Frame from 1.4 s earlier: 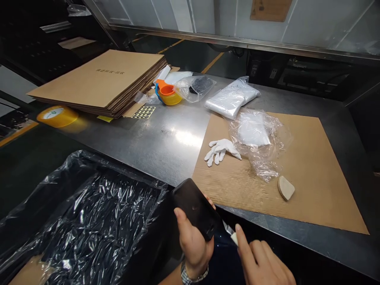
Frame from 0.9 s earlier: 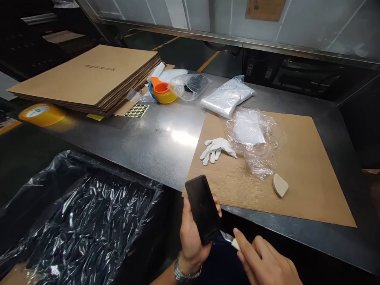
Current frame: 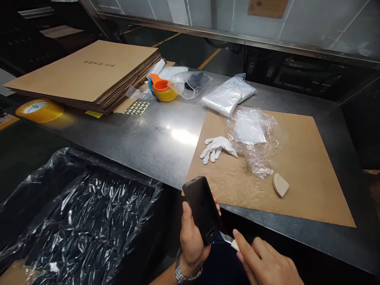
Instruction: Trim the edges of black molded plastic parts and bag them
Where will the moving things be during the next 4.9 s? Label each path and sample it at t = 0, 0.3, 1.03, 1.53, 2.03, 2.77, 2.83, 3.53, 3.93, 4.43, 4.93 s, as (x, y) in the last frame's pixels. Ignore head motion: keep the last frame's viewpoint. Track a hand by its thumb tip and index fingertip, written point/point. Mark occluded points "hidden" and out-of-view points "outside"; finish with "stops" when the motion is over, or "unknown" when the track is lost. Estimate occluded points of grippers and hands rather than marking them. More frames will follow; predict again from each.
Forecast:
black molded plastic part: (202, 209) (202, 209) (210, 209) (213, 209) (211, 206) (232, 216) (234, 218) (243, 245) (245, 248) (236, 228) (238, 230)
cream-handled utility knife: (236, 246) (235, 245) (242, 243) (240, 244) (239, 259) (313, 196) (312, 196) (319, 206) stops
left hand: (185, 200)/(211, 196) (186, 201)/(211, 196) (199, 192)/(219, 199) (202, 193)/(222, 202) (197, 193)/(220, 194) (227, 197)/(244, 209) (230, 198)/(246, 212) (241, 213)/(256, 232) (239, 215)/(257, 245) (229, 208)/(245, 222) (230, 206)/(243, 221)
right hand: (242, 253)/(235, 232) (241, 251)/(235, 230) (248, 248)/(242, 242) (244, 248)/(241, 245) (235, 249)/(231, 274) (311, 197)/(318, 193) (305, 199)/(309, 192) (243, 231)/(236, 228) (249, 216)/(242, 206) (249, 232)/(251, 200) (247, 216)/(243, 218)

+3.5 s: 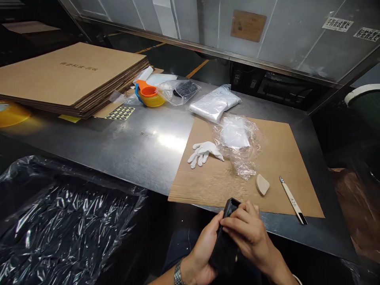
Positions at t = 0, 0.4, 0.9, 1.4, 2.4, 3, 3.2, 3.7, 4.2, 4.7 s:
black molded plastic part: (226, 240) (227, 243) (220, 226) (221, 227) (226, 213) (222, 224) (221, 223) (219, 225) stops
cream-handled utility knife: (293, 201) (293, 201) (293, 201) (293, 201) (293, 201) (289, 200) (244, 225) (239, 226) (233, 227) (234, 224)
left hand: (225, 211)/(237, 227) (223, 214)/(238, 238) (214, 207)/(228, 219) (214, 205)/(226, 219) (224, 199)/(222, 187) (221, 223)/(210, 192) (224, 224)/(211, 194) (221, 226)/(208, 198) (222, 228)/(207, 200) (221, 230)/(206, 201)
right hand: (225, 227)/(219, 225) (231, 213)/(225, 204) (231, 228)/(234, 198) (230, 213)/(227, 216) (261, 229)/(259, 209) (284, 203)/(283, 200) (247, 232)/(243, 212) unknown

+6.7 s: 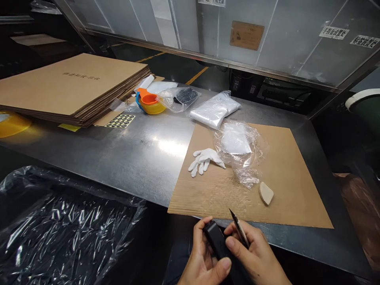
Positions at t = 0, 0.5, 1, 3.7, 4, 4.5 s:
black molded plastic part: (223, 250) (225, 252) (226, 252) (205, 198) hidden hidden
cream-handled utility knife: (241, 233) (240, 228) (235, 225) (297, 206) stops
left hand: (226, 261)/(213, 220) (228, 267)/(220, 221) (230, 269)/(220, 224) unknown
right hand: (225, 239)/(224, 242) (228, 223)/(228, 238) (225, 222)/(228, 236) (231, 177)/(228, 175) (243, 156)/(241, 158) (237, 159)/(234, 155)

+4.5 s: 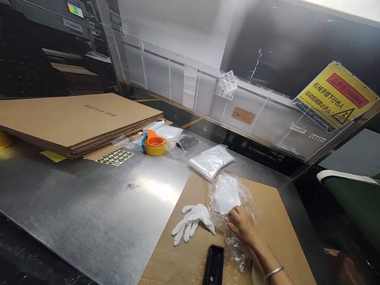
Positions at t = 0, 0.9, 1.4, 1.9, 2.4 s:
small clear plastic film: (229, 215) (245, 239) (231, 255) (212, 254) (206, 260)
right hand: (229, 223)/(227, 217) (249, 246)/(246, 251) (231, 261)/(239, 272) (219, 280)/(222, 276) outside

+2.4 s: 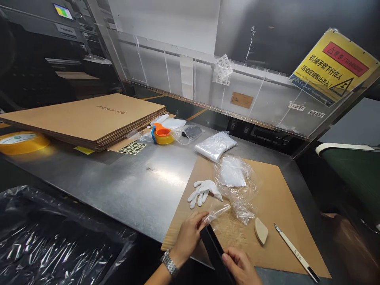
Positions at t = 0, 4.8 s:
black molded plastic part: (217, 255) (247, 214)
left hand: (206, 219)/(211, 214) (235, 223)/(232, 208)
right hand: (223, 255)/(224, 269) (255, 229)/(256, 215)

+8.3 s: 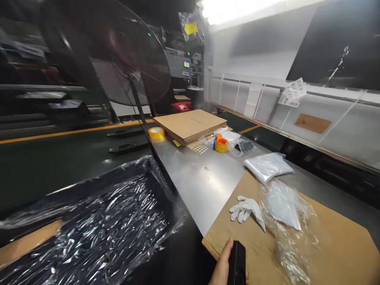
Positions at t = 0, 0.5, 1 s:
black molded plastic part: (237, 265) outside (247, 266)
beige wedge-shaped sponge: hidden (268, 270) outside
left hand: (234, 238)/(248, 263) (253, 261)/(255, 255) (244, 241)/(252, 246)

